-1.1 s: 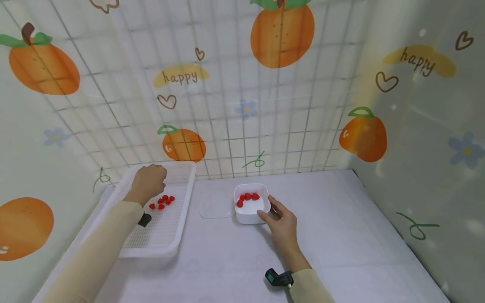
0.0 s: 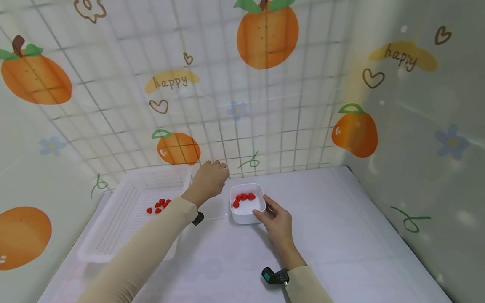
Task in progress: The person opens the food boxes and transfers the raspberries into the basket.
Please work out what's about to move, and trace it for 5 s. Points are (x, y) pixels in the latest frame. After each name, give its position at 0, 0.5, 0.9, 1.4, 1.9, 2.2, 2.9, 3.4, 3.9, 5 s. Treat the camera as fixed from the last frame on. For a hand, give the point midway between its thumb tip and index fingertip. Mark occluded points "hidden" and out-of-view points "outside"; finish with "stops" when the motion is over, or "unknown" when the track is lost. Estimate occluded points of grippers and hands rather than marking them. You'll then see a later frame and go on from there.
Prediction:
red raspberry: (236, 204) (236, 204) hidden hidden hidden hidden hidden hidden (192, 172) (152, 195)
left hand: (238, 180) (254, 195) (257, 198) (257, 198) (257, 198) (257, 200) (253, 194) (236, 177) (207, 173) (171, 195)

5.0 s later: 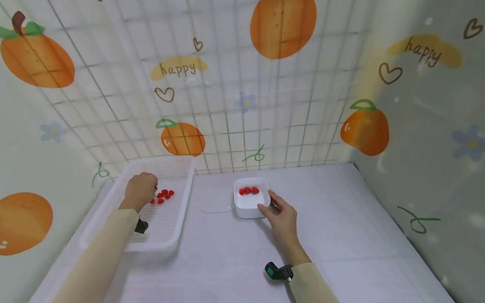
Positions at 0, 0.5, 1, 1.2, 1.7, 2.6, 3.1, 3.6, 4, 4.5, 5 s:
red raspberry: (155, 187) (155, 194) (156, 196) hidden hidden (155, 199) stops
left hand: (174, 188) (173, 193) (174, 197) (174, 197) (174, 196) (189, 171) (218, 165) (246, 171) (262, 183) (268, 189) (270, 191)

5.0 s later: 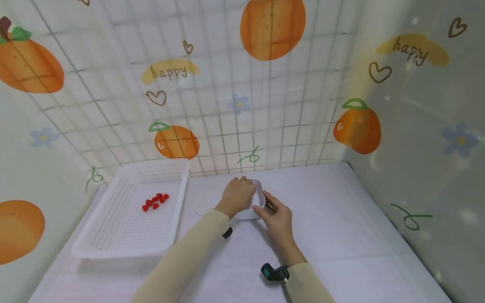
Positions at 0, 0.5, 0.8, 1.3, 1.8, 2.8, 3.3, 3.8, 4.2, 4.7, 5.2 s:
red raspberry: hidden hidden hidden hidden hidden (175, 164) (161, 182) (165, 191) (168, 198) (169, 201) (168, 202)
left hand: (265, 192) (265, 191) (265, 192) (265, 192) (263, 184) (192, 166) (178, 183) (182, 193) (185, 196) (186, 198) (186, 189)

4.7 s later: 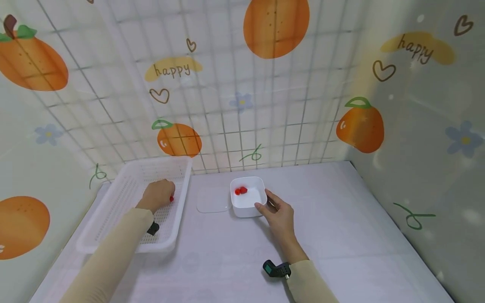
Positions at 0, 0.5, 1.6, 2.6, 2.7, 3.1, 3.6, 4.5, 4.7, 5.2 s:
left hand: (188, 196) (188, 186) (230, 170) (257, 189) (257, 190) (259, 192) stops

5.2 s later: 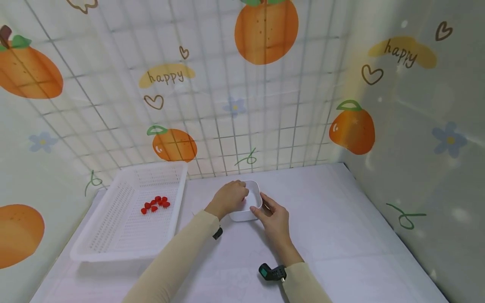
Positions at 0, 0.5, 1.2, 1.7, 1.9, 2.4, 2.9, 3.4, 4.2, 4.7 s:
red raspberry: (244, 200) (224, 188) (193, 170) (159, 179) (155, 185) (156, 198) hidden hidden (154, 209) (154, 209)
left hand: (257, 197) (250, 187) (210, 169) (179, 179) (175, 184) (176, 199) (177, 204) (176, 204) (184, 183) (198, 176)

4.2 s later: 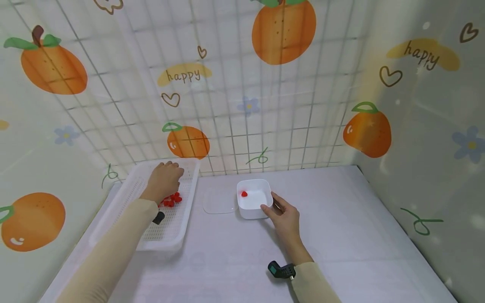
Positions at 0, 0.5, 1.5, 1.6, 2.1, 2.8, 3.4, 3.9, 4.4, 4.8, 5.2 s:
left hand: (196, 180) (210, 173) (263, 186) (265, 188) (268, 195) (272, 196) (269, 197) (267, 189) (245, 169) (206, 164) (186, 174)

